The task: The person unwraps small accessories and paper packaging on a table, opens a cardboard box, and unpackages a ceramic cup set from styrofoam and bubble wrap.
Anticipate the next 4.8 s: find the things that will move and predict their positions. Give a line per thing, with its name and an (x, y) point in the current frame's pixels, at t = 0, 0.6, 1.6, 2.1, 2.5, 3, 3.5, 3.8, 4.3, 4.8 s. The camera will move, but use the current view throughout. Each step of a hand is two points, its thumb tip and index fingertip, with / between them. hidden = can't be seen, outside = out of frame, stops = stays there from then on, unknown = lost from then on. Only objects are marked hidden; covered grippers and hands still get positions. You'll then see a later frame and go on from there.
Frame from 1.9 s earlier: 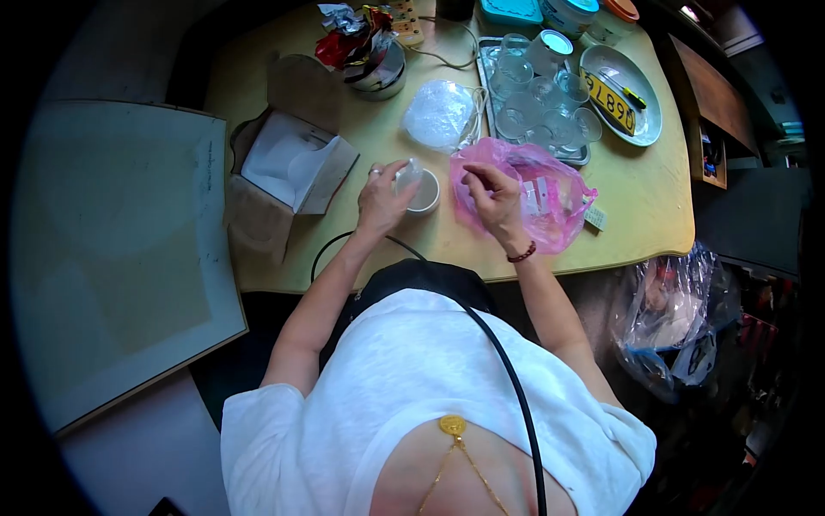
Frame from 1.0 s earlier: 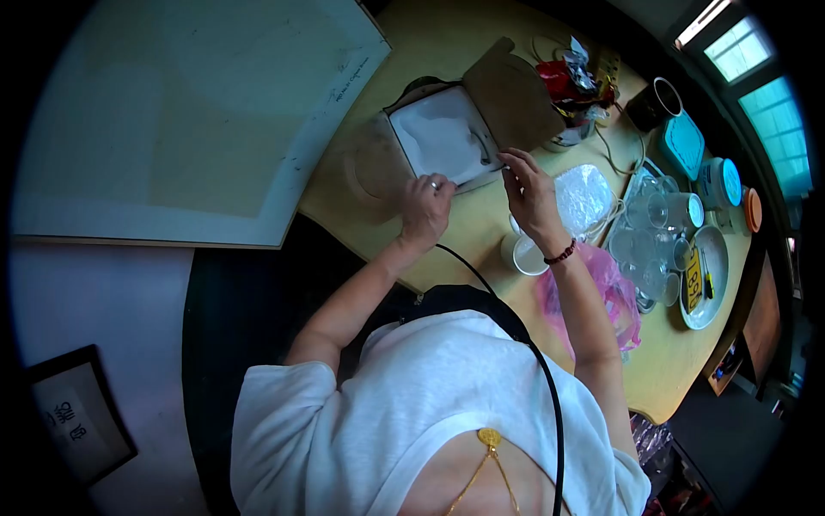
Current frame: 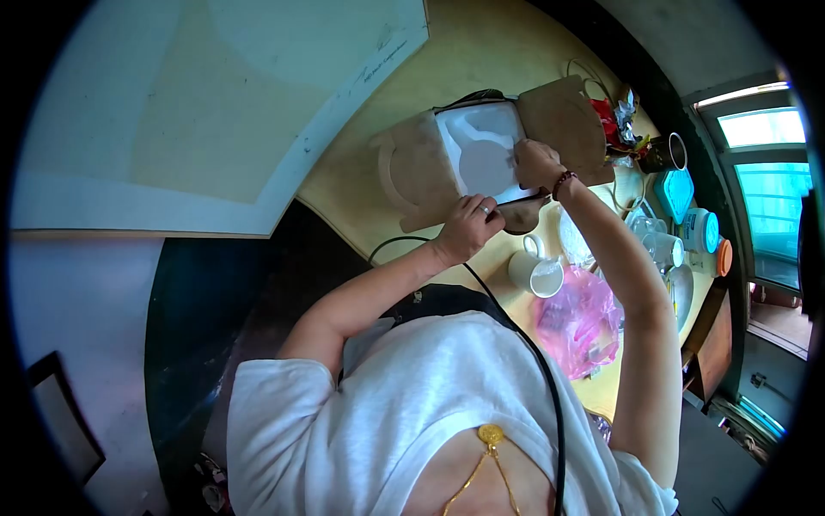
cardboard box: (483, 157) (482, 156) (473, 171) (457, 176) (457, 183) (485, 171) (484, 148) (481, 147) (483, 152) (468, 166)
white styrofoam block: (483, 152) (483, 153) (484, 147) (475, 158) (473, 165) (501, 156) (550, 126) (531, 129) (501, 136) (476, 146)
left hand: (491, 224)/(493, 220) (496, 155)/(499, 144) (497, 138)/(497, 130) (487, 148)/(486, 136) (489, 153)/(491, 146) (504, 148)/(511, 122) (387, 81)/(420, 89) (413, 109)/(405, 58) (351, 84)/(362, 82) (443, 110)/(432, 114)
right hand: (519, 166)/(520, 163) (533, 174)/(525, 160) (556, 146)/(543, 152) (544, 151)/(545, 153) (505, 181)/(513, 182) (518, 173)/(527, 175) (537, 159)/(541, 153) (533, 156)/(530, 156) (533, 149)/(542, 149) (506, 152)/(506, 141)

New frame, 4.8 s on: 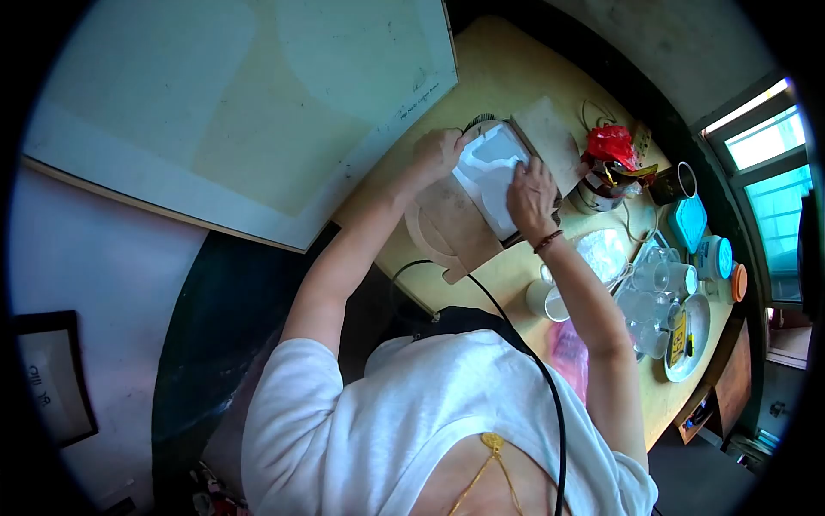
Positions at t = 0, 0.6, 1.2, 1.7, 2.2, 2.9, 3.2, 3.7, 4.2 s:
cardboard box: (487, 191) (501, 196) (508, 197) (499, 195) (500, 188) (495, 205) (494, 211) (499, 219) (494, 211)
white styrofoam block: (495, 174) (513, 186) (522, 186) (510, 184) (502, 173) (495, 193) (501, 209) stops
left hand: (466, 141)/(457, 146) (473, 135)/(461, 137) (457, 151)/(443, 162) (438, 186)/(431, 182) (432, 178)/(425, 154) (520, 152)/(522, 130) (525, 146)/(522, 140) (526, 163)/(520, 159) (415, 78)/(400, 100)
right hand: (520, 179)/(520, 169) (475, 179)/(483, 172) (490, 173)/(490, 168) (477, 181)/(479, 173) (482, 199)/(483, 202) (482, 224)/(479, 221) (542, 156)/(548, 147) (566, 138)/(558, 150) (581, 143)/(590, 136)

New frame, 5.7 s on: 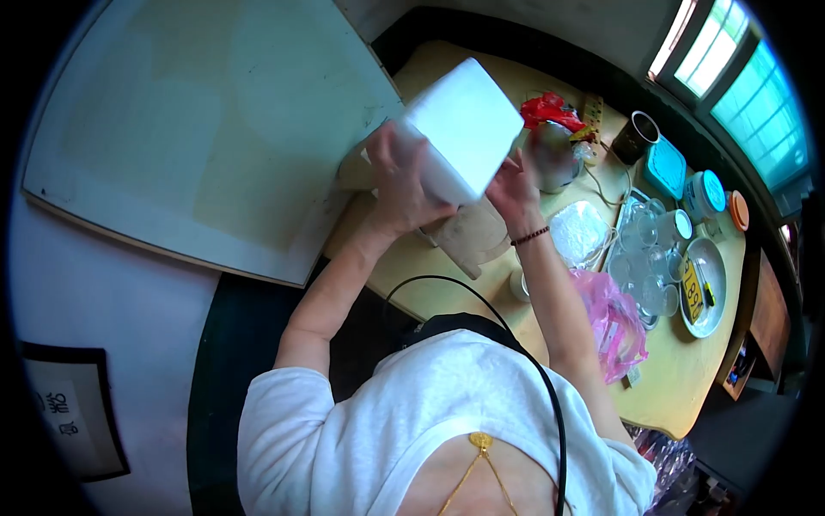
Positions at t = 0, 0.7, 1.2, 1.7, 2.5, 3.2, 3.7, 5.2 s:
white styrofoam block: (458, 132) (425, 159) (432, 133) (437, 143) stops
white ceramic lid: hidden (566, 240) (540, 293) (543, 299) (542, 300) (580, 294) (582, 285) (537, 281)
white ceramic spoon: (538, 269) (538, 269) (538, 269) (545, 262) (547, 264) (572, 263) (564, 270) (541, 262)
small bubble wrap sleeve: (536, 271) (536, 271) (536, 271) (541, 266) (543, 265) (567, 264) (498, 285) (530, 303)
left hand: (459, 196)/(425, 139) (428, 187)/(372, 137) (411, 134)/(361, 129) (464, 194)/(455, 173) (540, 267)/(540, 262) (554, 269)/(552, 263) (487, 277)/(477, 281) (524, 277)/(513, 287)
right hand: (515, 147)/(489, 141) (580, 234)/(574, 232) (551, 279)/(553, 278) (549, 261)/(554, 263) (553, 266)/(556, 265) (598, 254)/(590, 250) (605, 254)/(596, 254) (541, 256)/(542, 255)

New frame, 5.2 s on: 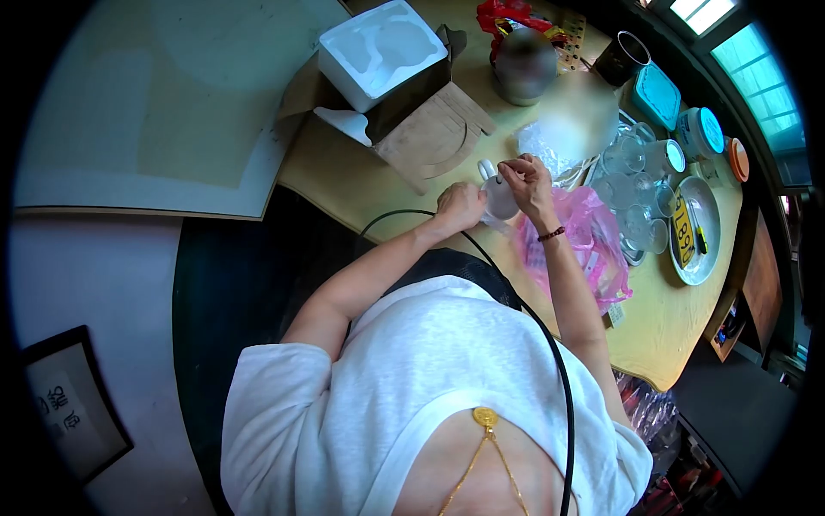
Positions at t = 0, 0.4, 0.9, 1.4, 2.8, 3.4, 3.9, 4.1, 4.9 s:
cardboard box: (397, 116) (397, 116) (397, 116) (397, 116) (384, 88) (375, 83) (371, 87) (387, 95) (400, 102)
small bubble wrap sleeve: (495, 223) (495, 225) (457, 165) hidden (378, 101) hidden hidden hidden hidden
red plastic bag with wrappers: (513, 18) (513, 18) (513, 18) (513, 18) (521, 36) (500, 8) (401, 75) (406, 82) (424, 78)
left hand: (484, 192)/(474, 204) (489, 190)/(478, 196) (435, 156)/(427, 160) (370, 49)/(370, 41) (368, 93)/(367, 86) (383, 53)/(374, 35) (391, 120)/(393, 69) (397, 124)/(407, 81) (405, 100)/(405, 78)
right hand: (502, 168)/(505, 167) (507, 170)/(511, 170) (521, 165)/(523, 158) (378, 107)/(383, 81) (519, 32)/(520, 30) outside (415, 103)/(416, 104) (409, 100)/(414, 103) (549, 153)/(583, 175)

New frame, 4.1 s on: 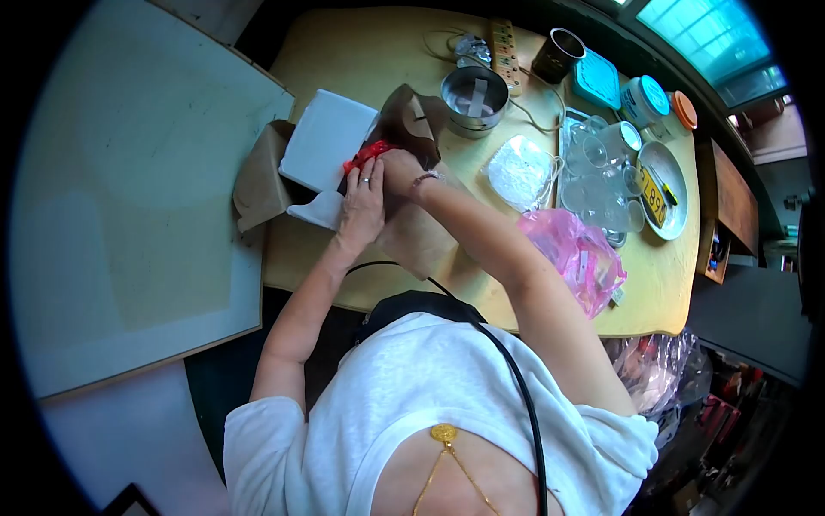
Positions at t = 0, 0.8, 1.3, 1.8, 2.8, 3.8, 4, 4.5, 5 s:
cardboard box: (361, 181) (384, 188) (365, 192) (366, 191) (370, 172) stops
white ceramic mug: (488, 242) (488, 242) (488, 242) (488, 242) (490, 239) (518, 157) (517, 157) (513, 178) (514, 234)
white ceramic lid: (497, 241) (497, 241) (497, 241) (497, 241) (493, 239) (518, 151) (519, 150) (513, 175) (514, 233)
white ceramic spoon: (495, 223) (495, 223) (495, 223) (495, 223) (490, 222) (500, 143) (501, 142) (491, 168) (496, 226)
red plastic bag with wrappers: (369, 155) (397, 153) (388, 158) (373, 164) (371, 155) stops
bubble-wrapped cup warmer: (521, 173) (521, 170) (518, 167) (533, 157) (561, 183) (513, 180) (534, 175) (534, 175) (509, 167)
left hand: (378, 205)/(377, 160) (387, 185)/(377, 160) (405, 214)/(398, 184) (388, 181)/(385, 161) (475, 230)/(476, 225) (495, 159)/(489, 160) (496, 158)/(491, 160) (489, 183)/(487, 189) (493, 245)/(490, 237)
right hand: (377, 173)/(381, 173) (520, 179)/(554, 187) (523, 166)/(527, 164) (542, 157)/(547, 153) (574, 181)/(567, 174) (525, 164)/(528, 165) (564, 160)/(560, 156) (560, 179)/(561, 176) (513, 176)/(532, 174)

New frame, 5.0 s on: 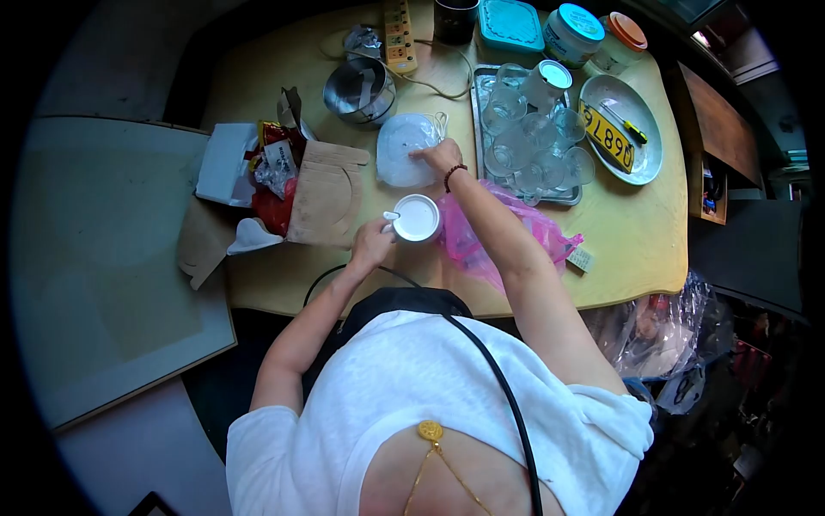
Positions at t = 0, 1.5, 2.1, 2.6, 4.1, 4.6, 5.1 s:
white ceramic mug: (415, 219) (409, 209) (402, 173) stops
white ceramic lid: (415, 218) (408, 211) (402, 170) stops
white ceramic spoon: (391, 215) (386, 217) (383, 180) stops
bubble-wrapped cup warmer: (409, 148) (502, 20) (498, 87) (434, 126) (446, 140) stops
pink plastic bag: (505, 235) (505, 235) (505, 235) (505, 235) (481, 271) (448, 265) (441, 263)
small printed packet: (580, 259) (580, 259) (580, 259) (580, 259) (580, 259) (580, 259) (559, 247)
left hand: (394, 235)/(395, 227) (387, 229)/(386, 225) (391, 199)/(386, 198) (387, 237)/(369, 215) (427, 287)/(428, 263) (443, 272)/(447, 257) (429, 272)/(422, 252)
right hand: (419, 156)/(444, 148) (517, 19)/(523, 23) (527, 87)/(525, 82) (446, 116)/(445, 110) (549, 259)/(546, 251) (481, 271)/(485, 250) (556, 257)/(566, 241)

